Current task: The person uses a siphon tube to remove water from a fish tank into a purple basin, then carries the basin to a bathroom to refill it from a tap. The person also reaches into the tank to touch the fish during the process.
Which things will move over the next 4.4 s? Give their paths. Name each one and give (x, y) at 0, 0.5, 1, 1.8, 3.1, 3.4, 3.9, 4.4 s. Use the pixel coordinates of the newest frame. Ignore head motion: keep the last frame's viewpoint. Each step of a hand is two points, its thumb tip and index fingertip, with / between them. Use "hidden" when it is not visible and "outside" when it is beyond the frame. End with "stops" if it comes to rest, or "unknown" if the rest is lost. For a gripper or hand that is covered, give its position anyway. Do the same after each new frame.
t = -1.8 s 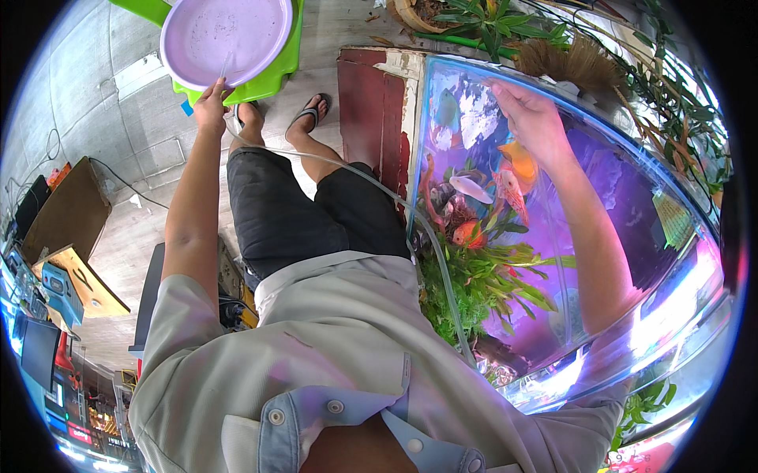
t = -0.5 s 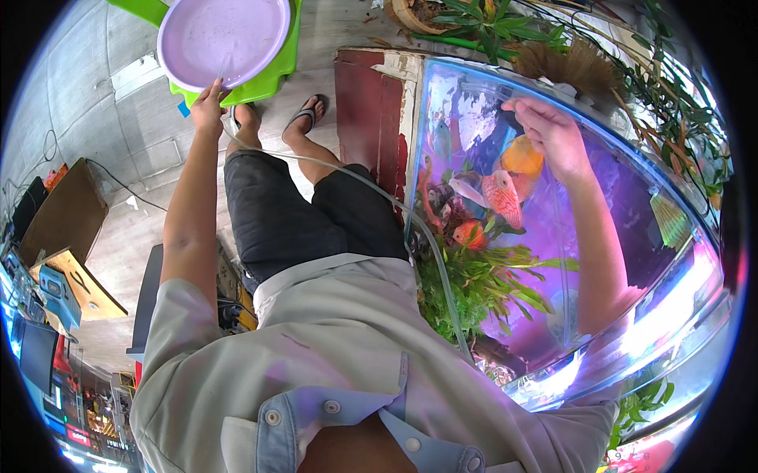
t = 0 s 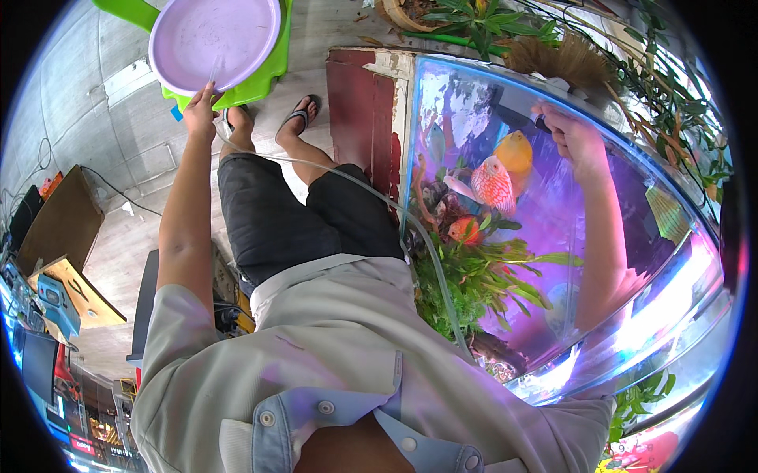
clear siphon tube: (437, 267) (435, 266) (435, 253) (434, 240) (431, 259) stops
right hand: (546, 108)/(535, 110) (531, 121)/(530, 120) (517, 128)/(515, 128) (513, 136)/(510, 141) (537, 103)/(541, 94) (532, 108)/(533, 112) (527, 116)/(532, 122) (513, 127)/(514, 127)

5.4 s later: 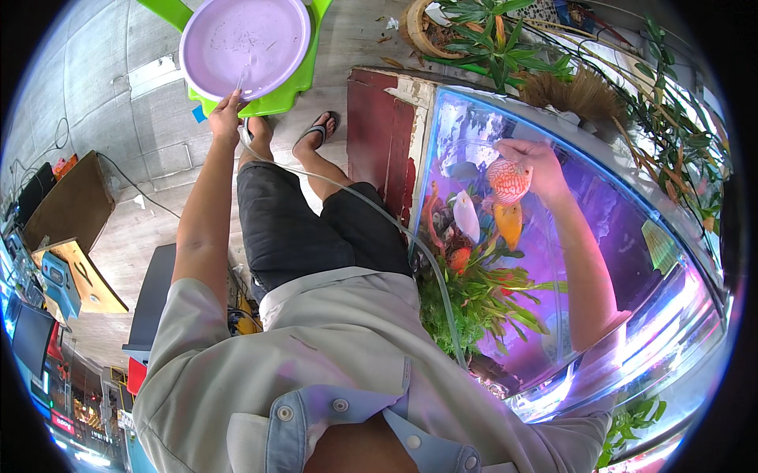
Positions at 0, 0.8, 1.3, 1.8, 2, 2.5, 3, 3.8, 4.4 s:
clear siphon tube: (441, 279) (442, 279) (443, 266) (441, 261) (443, 261) (449, 262) (446, 265) stops
right hand: (500, 146)/(495, 143) (509, 147)/(500, 146) (517, 139)/(510, 141) (540, 150)/(543, 150) (539, 161)/(540, 166) (533, 158)/(526, 160) (535, 154)/(528, 157) (497, 175)/(496, 161) (515, 176)/(507, 156)

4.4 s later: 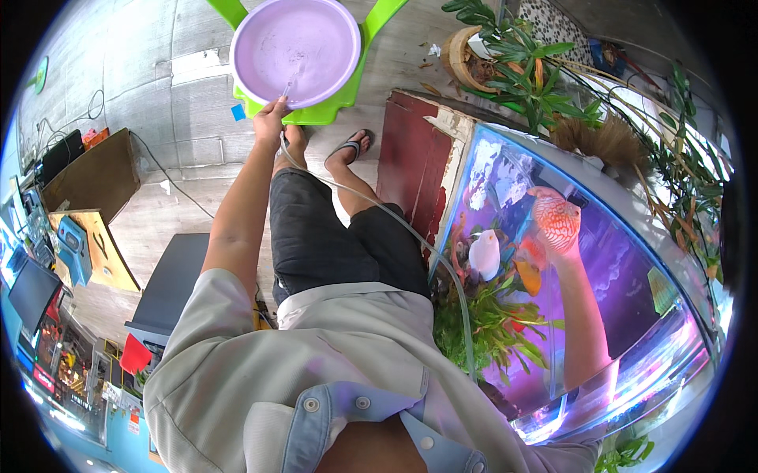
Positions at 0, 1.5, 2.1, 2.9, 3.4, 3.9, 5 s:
right hand: (539, 215)/(533, 195) (552, 224)/(554, 213) (561, 207)/(563, 206) (578, 213)/(566, 210) (573, 216)/(561, 205) (556, 186)/(548, 187) (570, 187)/(577, 185)

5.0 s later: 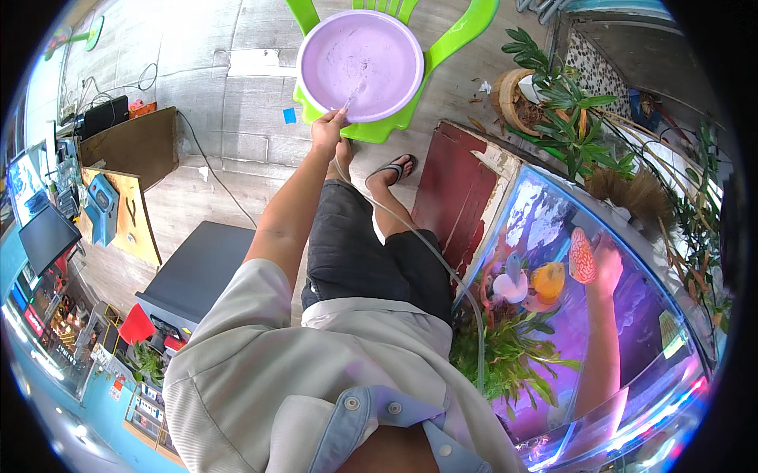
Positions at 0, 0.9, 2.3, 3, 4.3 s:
right hand: (597, 234)/(604, 233) (565, 247)/(572, 239) (582, 244)/(576, 243) (571, 237)/(562, 227) (597, 232)/(598, 236)

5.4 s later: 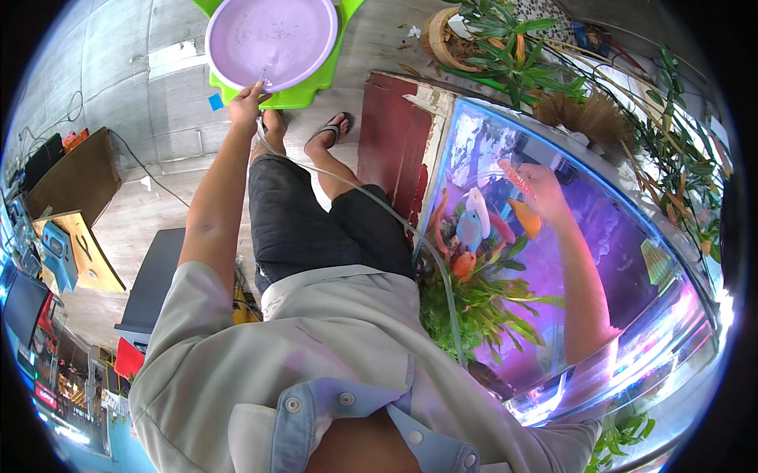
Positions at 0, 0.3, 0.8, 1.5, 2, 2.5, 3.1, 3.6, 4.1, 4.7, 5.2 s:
clear siphon tube: (448, 284) (447, 272) (447, 268) (444, 255) (436, 264) (429, 309) (414, 329) (429, 349) (445, 346) (454, 353) (457, 356)
left hand: (263, 82)/(263, 83) (266, 83)/(266, 84) (266, 83)/(266, 85) (255, 84)/(253, 89) (244, 74)/(244, 81) (234, 52)/(230, 57) (229, 59)/(224, 62) (228, 61)/(225, 63) (228, 64)/(222, 66) (228, 67)/(221, 68) (224, 69)/(219, 71)
right hand: (510, 177)/(515, 181) (502, 171)/(500, 180) (492, 188)/(494, 187) (508, 163)/(503, 166) (551, 168)/(549, 166) (600, 223)/(592, 214) (625, 310)/(634, 294) (637, 355)/(650, 339) (644, 374)/(661, 356) (651, 384)/(667, 369) (653, 377)/(669, 362)

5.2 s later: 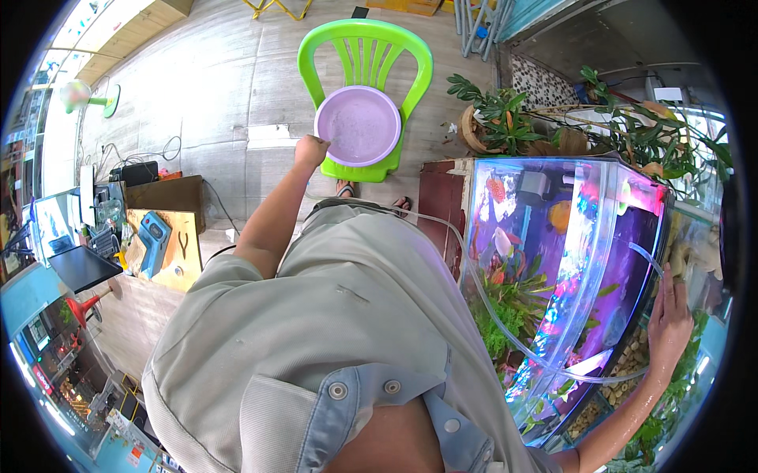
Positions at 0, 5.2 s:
clear siphon tube: (489, 307) (129, 66)
left hand: (329, 144)/(324, 146) (100, 85)/(114, 88)

